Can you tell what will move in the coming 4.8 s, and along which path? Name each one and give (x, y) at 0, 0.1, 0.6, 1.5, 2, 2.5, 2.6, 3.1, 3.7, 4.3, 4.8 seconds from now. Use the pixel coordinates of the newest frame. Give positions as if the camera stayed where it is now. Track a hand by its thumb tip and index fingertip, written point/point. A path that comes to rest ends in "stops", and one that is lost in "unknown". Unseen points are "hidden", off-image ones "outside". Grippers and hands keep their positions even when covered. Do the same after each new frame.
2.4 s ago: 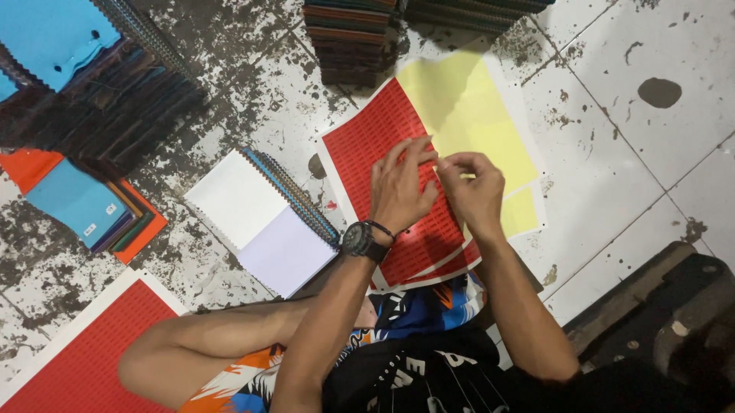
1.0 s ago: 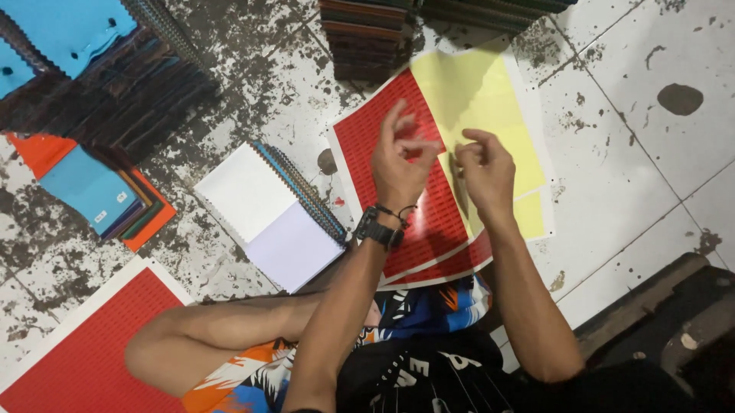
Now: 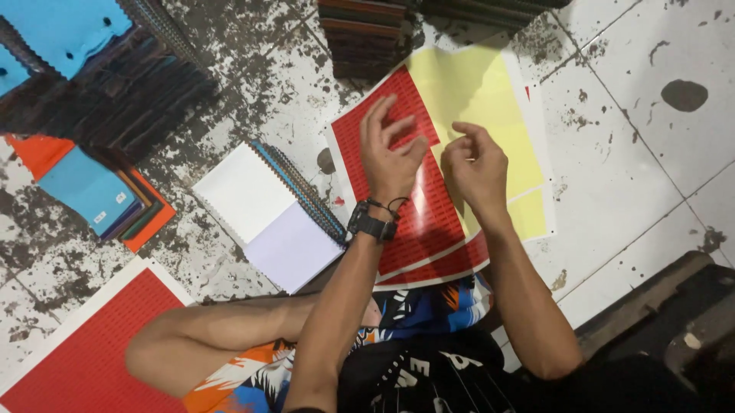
small red sticker: hidden hidden hidden hidden hidden (355, 102) (319, 134) (204, 224) (221, 178) (211, 185) (211, 185)
small red sticker: hidden hidden hidden hidden hidden (335, 86) (286, 103) (142, 207) hidden hidden hidden
small red sticker: hidden hidden hidden hidden (450, 146) (339, 181) (294, 205) (186, 277) hidden hidden hidden
small red sticker: hidden hidden hidden hidden hidden (348, 196) (305, 220) (200, 286) hidden hidden hidden
left hand: (425, 140)/(392, 96) (420, 133)/(386, 90) (426, 128)/(400, 88) (424, 132)/(396, 84) (421, 100)/(390, 77) (322, 123)/(350, 105) (266, 148)/(313, 130) (125, 241)/(194, 215) (200, 225)/(199, 206) (202, 222)/(211, 189) (195, 222)/(179, 194)
right hand: (458, 151)/(455, 127) (435, 143)/(445, 138) (443, 140)/(450, 140) (432, 145)/(438, 142) (457, 143)/(454, 145) (386, 146)/(394, 128) (359, 142)/(360, 122) (218, 218)/(210, 214) (228, 181)/(231, 175) (221, 160)/(210, 149) (222, 170)/(222, 173)

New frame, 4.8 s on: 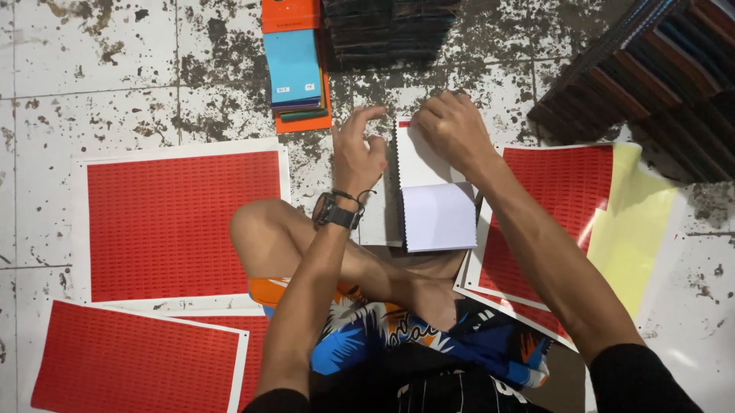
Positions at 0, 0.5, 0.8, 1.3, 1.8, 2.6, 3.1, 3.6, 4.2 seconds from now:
small red sticker: hidden hidden (386, 117) (404, 131) (405, 125) (406, 125) (404, 121) hidden hidden
left hand: (371, 141)/(384, 112) (376, 142)/(390, 114) (378, 144)/(392, 115) (389, 145)/(400, 107) (379, 139)/(382, 99) (377, 137)/(405, 121) (371, 136)/(379, 98) (378, 135)/(381, 93) (383, 132)/(387, 93)
right hand: (420, 119)/(420, 121) (417, 122)/(422, 127) (417, 125)/(422, 131) (417, 137)/(414, 135) (417, 127)/(413, 131) (422, 126)/(424, 125) (422, 122)/(423, 123) (413, 138)/(409, 133) (413, 137)/(410, 137)

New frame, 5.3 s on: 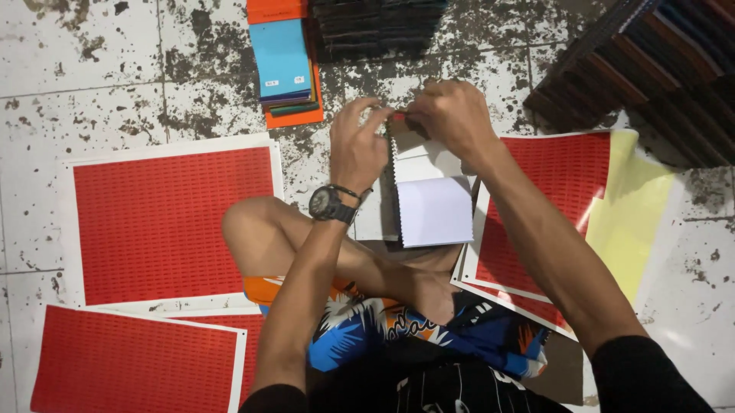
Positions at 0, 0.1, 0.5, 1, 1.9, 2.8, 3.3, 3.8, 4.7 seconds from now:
small red sticker: hidden hidden (363, 141) (371, 142) hidden (378, 137) (403, 133) (400, 119) (402, 117)
left hand: (371, 132)/(391, 111) (364, 128)/(381, 100) (371, 117)/(372, 81) (380, 117)/(384, 86) (378, 138)/(396, 126) (383, 106)/(390, 90) (392, 92)/(392, 84) (371, 126)/(384, 123) (365, 124)/(377, 110)
right hand: (415, 113)/(416, 113) (412, 111)/(416, 110) (417, 153)/(415, 145) (408, 130)/(406, 129) (408, 127)/(408, 129) (425, 158)/(420, 151) (410, 140)/(408, 141) (409, 128)/(408, 134) (415, 116)/(424, 121)

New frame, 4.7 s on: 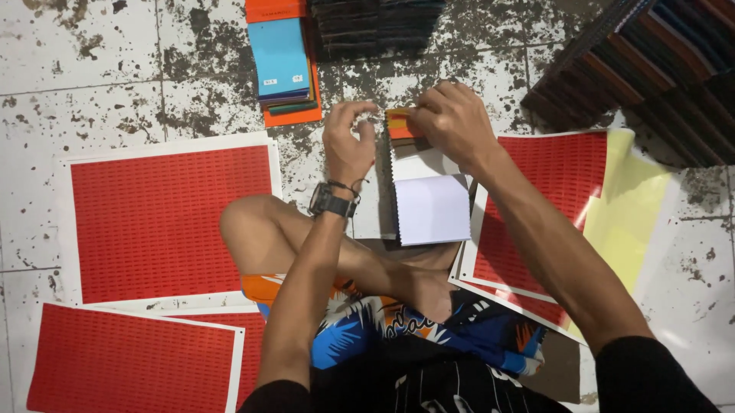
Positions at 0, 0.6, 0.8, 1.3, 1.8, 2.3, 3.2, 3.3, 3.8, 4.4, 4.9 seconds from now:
fabric swatch book: (431, 177) (431, 177) (431, 177) (431, 177) (431, 177) (431, 177) (431, 177) (431, 177) (427, 178) (420, 175) (410, 173)
small red sticker: hidden (399, 134) (399, 128) (398, 116) hidden hidden hidden hidden hidden hidden hidden
left hand: (361, 122)/(373, 108) (383, 74)/(393, 73) (360, 80)/(361, 70) (369, 130)/(384, 126) (378, 136)/(391, 125) (369, 133)/(387, 111) (372, 134)/(389, 121) (371, 133)/(389, 121) (390, 141)/(397, 128) (393, 164)/(382, 141) (534, 198)/(557, 194)
right hand: (411, 113)/(421, 119) (405, 139)/(401, 137) (411, 132)/(408, 138) (406, 120)/(405, 123) (422, 117)/(417, 94) (420, 133)/(424, 133) (427, 129)/(417, 108) (427, 125)/(418, 109) (447, 228)/(432, 227) (447, 176)/(467, 149) (593, 193)/(609, 182)

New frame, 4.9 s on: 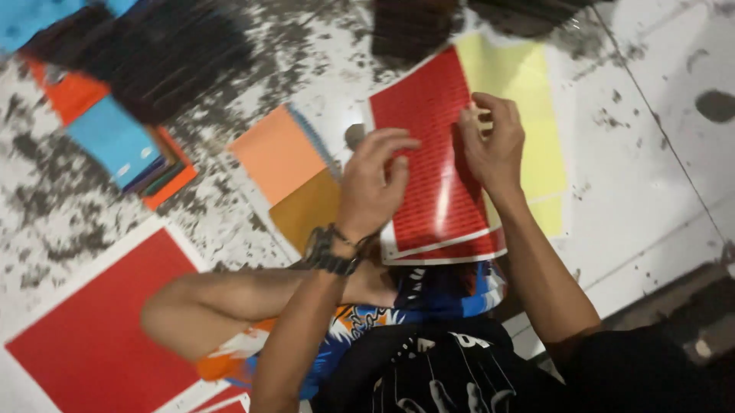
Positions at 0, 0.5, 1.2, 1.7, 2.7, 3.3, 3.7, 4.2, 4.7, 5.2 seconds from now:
red sticker sheet with exposed yellow backing: (469, 143) (482, 151) (479, 159) (475, 164) stops
left hand: (401, 160)/(419, 145) (468, 176)/(468, 135) (465, 173)/(473, 129) (481, 127)/(480, 121) (467, 151)/(485, 108) (470, 110)/(460, 67) (468, 115)/(451, 56) (471, 117)/(453, 60) (475, 105)/(446, 49) (463, 114)/(448, 50)
right hand: (466, 115)/(475, 96) (476, 145)/(481, 134) (481, 138)/(484, 135) (479, 139)/(482, 133) (478, 132)/(479, 133) (474, 126)/(480, 126) (484, 123)/(479, 134) (484, 122)/(481, 130) (496, 117)/(492, 112) (477, 127)/(477, 130)

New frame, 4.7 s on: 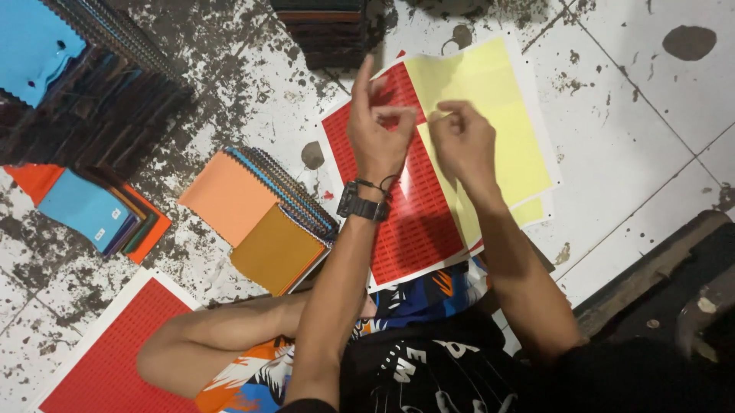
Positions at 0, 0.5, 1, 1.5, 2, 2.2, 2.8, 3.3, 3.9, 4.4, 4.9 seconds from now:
small red sticker: hidden hidden hidden hidden hidden hidden hidden hidden (221, 173) (204, 194) (208, 191)
small red sticker: hidden hidden (360, 61) (355, 60) (349, 60) (346, 60) (337, 61) (329, 62) (157, 156) hidden hidden
small red sticker: hidden hidden hidden hidden hidden hidden hidden (358, 131) (198, 232) (193, 251) hidden
small red sticker: hidden hidden hidden hidden (394, 132) hidden hidden hidden (216, 241) hidden hidden
left hand: (412, 108)/(365, 61) (410, 113)/(377, 54) (411, 106)/(382, 63) (401, 114)/(381, 62) (386, 84)/(346, 65) (381, 85)/(335, 60) (406, 116)/(365, 66) (328, 81)/(314, 64) (144, 193)/(170, 142) (155, 222)/(155, 197) (184, 241)/(190, 222)
right hand: (436, 116)/(434, 110) (422, 128)/(424, 130) (441, 125)/(438, 97) (412, 119)/(420, 128) (394, 131)/(396, 139) (434, 96)/(435, 98) (415, 120)/(416, 125) (367, 141)/(370, 142) (236, 166)/(237, 159) (215, 195)/(212, 199) (208, 193)/(212, 191)

